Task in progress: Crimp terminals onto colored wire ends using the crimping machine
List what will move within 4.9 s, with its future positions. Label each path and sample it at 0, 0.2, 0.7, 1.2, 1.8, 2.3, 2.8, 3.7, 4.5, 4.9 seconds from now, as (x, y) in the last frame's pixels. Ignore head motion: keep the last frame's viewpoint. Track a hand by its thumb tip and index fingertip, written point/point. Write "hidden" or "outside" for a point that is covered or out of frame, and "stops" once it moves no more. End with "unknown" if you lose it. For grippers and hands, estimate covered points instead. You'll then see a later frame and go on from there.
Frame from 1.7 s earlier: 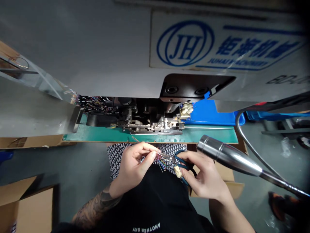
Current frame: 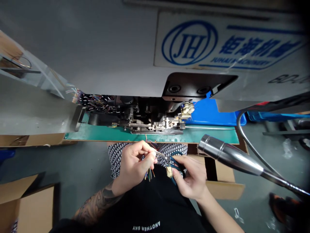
dark-handled scissors with tape wrap: (171, 163) (170, 162) (174, 160) (174, 161) (175, 162) (193, 144) (206, 131) stops
short cable with colored wires: (151, 157) (150, 155) (149, 155) (152, 159) (152, 159) (154, 162) (160, 151) (159, 145) (159, 137) (160, 137)
left hand: (155, 152)/(154, 158) (155, 151)/(153, 157) (155, 151)/(151, 157) (156, 154)/(155, 159) (156, 155)/(155, 161) (156, 153)/(154, 156) (155, 147)/(158, 144) (152, 144)/(156, 142) (155, 138)/(156, 138) (155, 138)/(156, 138)

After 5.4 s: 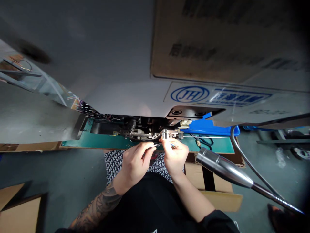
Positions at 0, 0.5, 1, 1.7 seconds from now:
short cable with colored wires: (158, 146) (157, 147) (155, 159) (157, 164)
left hand: (153, 146)/(154, 146) (150, 148)/(155, 147) (148, 158)/(153, 160) (156, 168)/(153, 170)
right hand: (162, 136)/(159, 141) (160, 140)/(157, 144) (160, 159)/(155, 164) (160, 155)/(159, 158)

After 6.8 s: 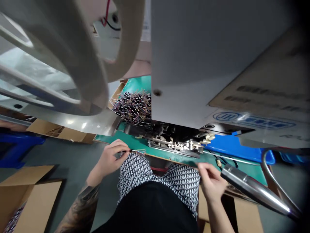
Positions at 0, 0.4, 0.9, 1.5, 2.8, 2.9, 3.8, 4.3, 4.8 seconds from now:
short cable with colored wires: (131, 151) (161, 161) (170, 159) (172, 154) (172, 155) (172, 155) (172, 155) (172, 151) (172, 155)
left hand: (128, 150)/(129, 152) (157, 160)/(159, 164) (164, 159)/(167, 163) (166, 154)/(170, 156) (165, 155)/(169, 158) (165, 155)/(169, 158) (165, 154)/(167, 159) (165, 153)/(169, 154) (166, 156)/(170, 157)
right hand: (192, 163)/(190, 166) (168, 164)/(165, 158) (176, 157)/(174, 161) (180, 148)/(176, 156) (176, 151)/(174, 156) (177, 151)/(174, 156) (177, 156)/(173, 157) (179, 146)/(175, 155) (175, 150)/(172, 156)

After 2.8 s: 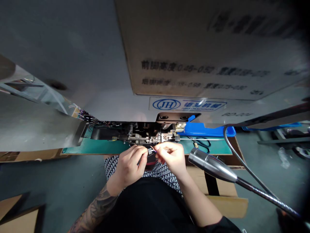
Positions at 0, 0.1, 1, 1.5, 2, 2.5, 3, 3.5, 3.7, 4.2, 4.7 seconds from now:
right hand: (154, 145)/(153, 151) (155, 145)/(154, 150) (157, 149)/(153, 151) (157, 140)/(155, 149) (153, 145)/(152, 151) (154, 149)/(154, 154) (157, 140)/(157, 153) (155, 142)/(153, 151) (154, 146)/(153, 152) (156, 142)/(158, 155) (155, 141)/(157, 155)

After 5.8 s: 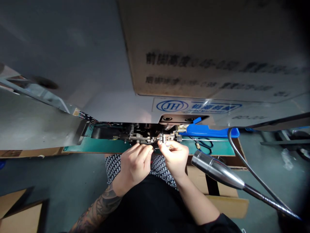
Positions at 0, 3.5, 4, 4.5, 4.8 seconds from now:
short cable with colored wires: hidden hidden hidden (120, 148) (135, 160)

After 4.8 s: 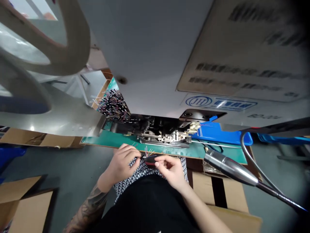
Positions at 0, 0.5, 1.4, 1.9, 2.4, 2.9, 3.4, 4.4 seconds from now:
short cable with colored wires: (144, 156) (156, 158) (158, 156) (159, 154) (164, 147) (163, 145) (163, 148) (165, 145)
left hand: (138, 156)/(140, 158) (151, 158)/(152, 160) (151, 156)/(153, 159) (152, 155)/(153, 157) (157, 149)/(159, 152) (157, 146)/(159, 152) (157, 148)/(158, 154) (159, 146)/(161, 149)
right hand: (156, 162)/(154, 161) (161, 153)/(160, 156) (162, 154)/(162, 154) (164, 153)/(165, 156) (170, 141)/(169, 149) (169, 138)/(169, 150) (166, 145)/(164, 148) (168, 140)/(167, 147)

